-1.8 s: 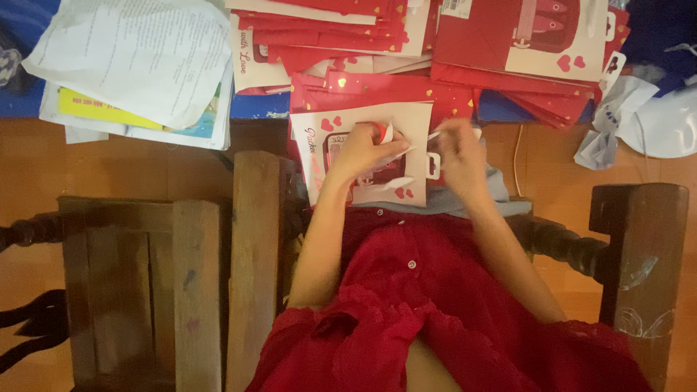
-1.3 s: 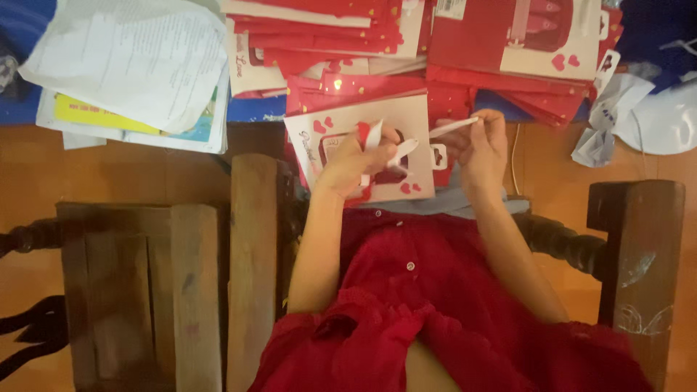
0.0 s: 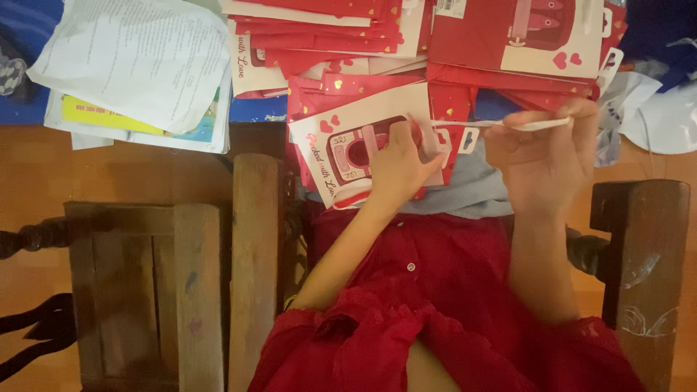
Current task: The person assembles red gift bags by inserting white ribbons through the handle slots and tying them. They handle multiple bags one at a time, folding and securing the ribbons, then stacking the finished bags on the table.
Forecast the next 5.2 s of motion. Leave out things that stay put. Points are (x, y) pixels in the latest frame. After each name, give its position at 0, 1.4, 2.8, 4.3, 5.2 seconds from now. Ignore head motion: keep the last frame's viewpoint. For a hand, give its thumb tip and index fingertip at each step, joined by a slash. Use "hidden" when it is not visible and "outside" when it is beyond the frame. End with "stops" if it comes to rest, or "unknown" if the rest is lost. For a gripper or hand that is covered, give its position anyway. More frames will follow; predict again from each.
cream and red backpack-print gift bag: (366, 144) (368, 130) (382, 121) (378, 127) (375, 131)
white ribbon: (485, 124) (420, 123) hidden hidden hidden
white ribbon: (351, 194) (387, 172) (428, 139) (436, 146) (444, 165)
red ribbon: (351, 201) (387, 169) (423, 130) (402, 129) (405, 138)
left hand: (445, 156)/(411, 130) (407, 167)/(393, 146) (427, 144)/(427, 149) (419, 128)/(421, 120) (427, 138)/(420, 142)
right hand: (573, 124)/(561, 123) (487, 133)/(472, 108) (442, 143)/(434, 138) (465, 122)/(470, 119) (453, 135)/(456, 134)

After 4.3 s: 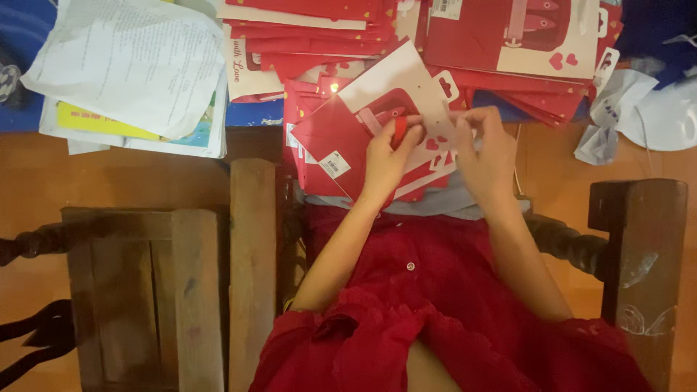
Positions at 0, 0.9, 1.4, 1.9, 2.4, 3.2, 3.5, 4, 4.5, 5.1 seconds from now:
white ribbon: (433, 147) (442, 166) (431, 174) (429, 174) (429, 173) (429, 173) (429, 172) (409, 133) (405, 139) (419, 141)
red ribbon: (400, 131) (403, 139) (402, 142) (403, 142) (407, 140) (410, 141) (411, 141) (355, 133) (355, 131) (392, 137)
left hand: (417, 129)/(419, 121) (424, 139)/(417, 143) (421, 136)/(423, 144) (420, 145)/(421, 137) (428, 149)/(425, 138) (434, 150)/(428, 143) (432, 149)/(428, 142) (365, 124)/(359, 117) (375, 121)/(380, 116) (403, 140)/(410, 157)
right hand: (462, 122)/(467, 119) (450, 135)/(454, 134) (438, 142)/(441, 139) (439, 141)/(436, 134) (445, 142)/(440, 135) (447, 144)/(443, 137) (448, 144)/(444, 133) (444, 143)/(441, 137) (454, 128)/(450, 145) (447, 129)/(446, 135)

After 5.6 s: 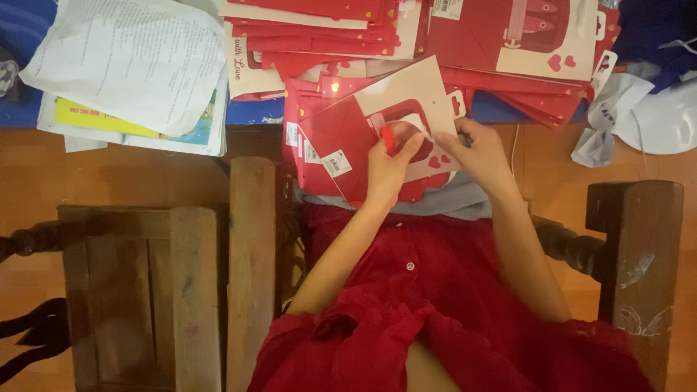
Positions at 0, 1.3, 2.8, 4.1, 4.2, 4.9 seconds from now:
white ribbon: (414, 123) (379, 136) (418, 156) (416, 125) (415, 124) (404, 119)
red ribbon: (388, 138) (281, 129) (402, 118) (383, 118) (383, 118) (361, 119)
left hand: (417, 136)/(414, 128) (291, 106)/(310, 112) (420, 126)/(415, 127) (409, 119)/(402, 135) (407, 117)/(402, 133) (384, 120)/(386, 102)
right hand: (440, 138)/(441, 134) (445, 137)/(449, 130) (441, 135)/(436, 112) (459, 117)/(462, 98) (448, 120)/(449, 107) (450, 122)/(449, 110)

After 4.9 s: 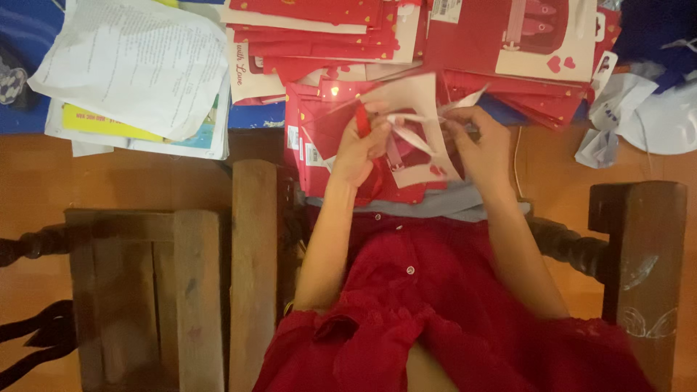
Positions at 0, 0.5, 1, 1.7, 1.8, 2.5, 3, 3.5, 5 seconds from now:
cream and red backpack-print gift bag: (386, 133) (382, 132) (383, 130) (386, 132) (390, 134) (384, 138) (389, 154) (395, 173) (475, 20)
white ribbon: (405, 122) (410, 123) (418, 122) (458, 119) (457, 124) (427, 130) (431, 148) (438, 154) hidden
red ribbon: (363, 122) (365, 122) (375, 122) (389, 124) (398, 125) (402, 129) (413, 144) (408, 144) (414, 135)
left hand: (385, 123)/(387, 105) (388, 120)/(392, 107) (402, 126)/(406, 112) (429, 128)/(417, 118) (452, 143)/(423, 122) (435, 145)/(419, 137) (438, 169)/(425, 157) (434, 171)/(423, 161) (428, 140)/(439, 152)
right hand: (451, 125)/(450, 113) (478, 111)/(476, 108) (459, 112)/(458, 111) (495, 113)/(493, 108) (486, 121)/(480, 115) (439, 144)/(437, 122) (439, 161)/(435, 149) (436, 187)/(434, 178) (495, 110)/(473, 109)

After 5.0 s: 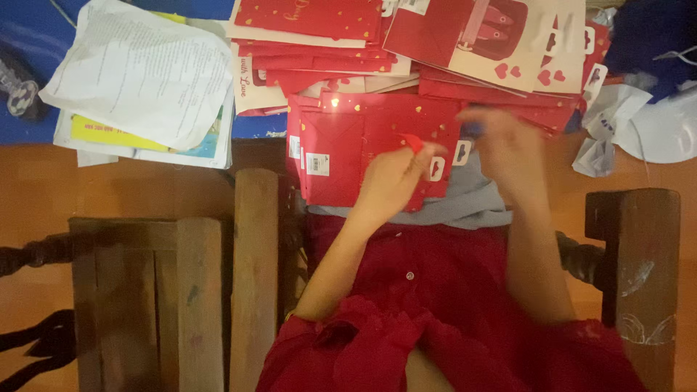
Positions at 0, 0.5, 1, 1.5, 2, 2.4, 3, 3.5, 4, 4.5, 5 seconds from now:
red ribbon: (413, 144) (437, 150) (453, 148) (487, 190) (507, 200) (531, 205) (418, 173) (415, 177) (414, 176) stops
red gift bag with gold hearts: (372, 158) (372, 158) (372, 158) (372, 158) (373, 157) (360, 157) (355, 148) (363, 146) stops
left hand: (426, 149)/(438, 161) (444, 168)/(441, 174) (446, 167)/(449, 174) (437, 167)/(428, 158) (438, 182)/(435, 146) (415, 175)/(416, 148) (398, 156)/(394, 148) (404, 156)/(400, 148) (408, 159)/(404, 149) (406, 170)/(409, 150) (408, 164)/(407, 157)
right hand: (492, 120)/(471, 119) (447, 145)/(444, 136) (471, 143)/(466, 141) (601, 187)/(578, 176) (587, 163)/(566, 166) (592, 164)/(572, 163) (432, 150)/(429, 141) (418, 159)/(423, 154) (418, 165)/(419, 160) (420, 164)/(422, 159) (421, 164)/(421, 154)

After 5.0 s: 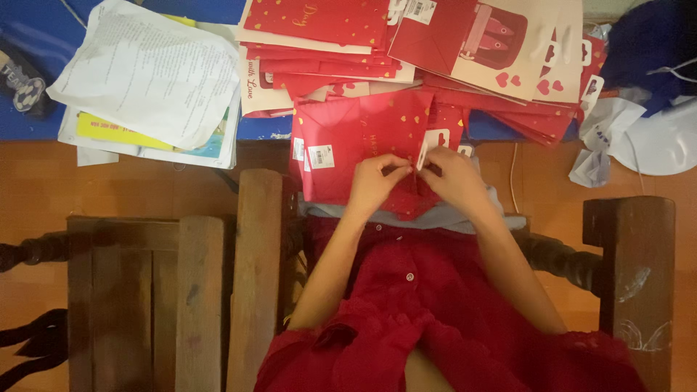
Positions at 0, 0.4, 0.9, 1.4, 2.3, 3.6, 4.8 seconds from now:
red ribbon: (415, 176) (413, 174) (402, 165) (396, 160) (387, 161) (381, 181) (407, 168)
left hand: (408, 169)/(407, 163) (407, 165)/(405, 161) (408, 167)/(406, 159) (407, 164)/(406, 154) (414, 174)/(414, 161) (371, 187)/(377, 175) (399, 146)/(399, 151)
right hand: (422, 170)/(421, 161) (426, 169)/(424, 156) (424, 168)/(423, 159) (425, 169)/(424, 160) (426, 169)/(424, 156) (427, 154)/(430, 150) (414, 138)/(427, 138)

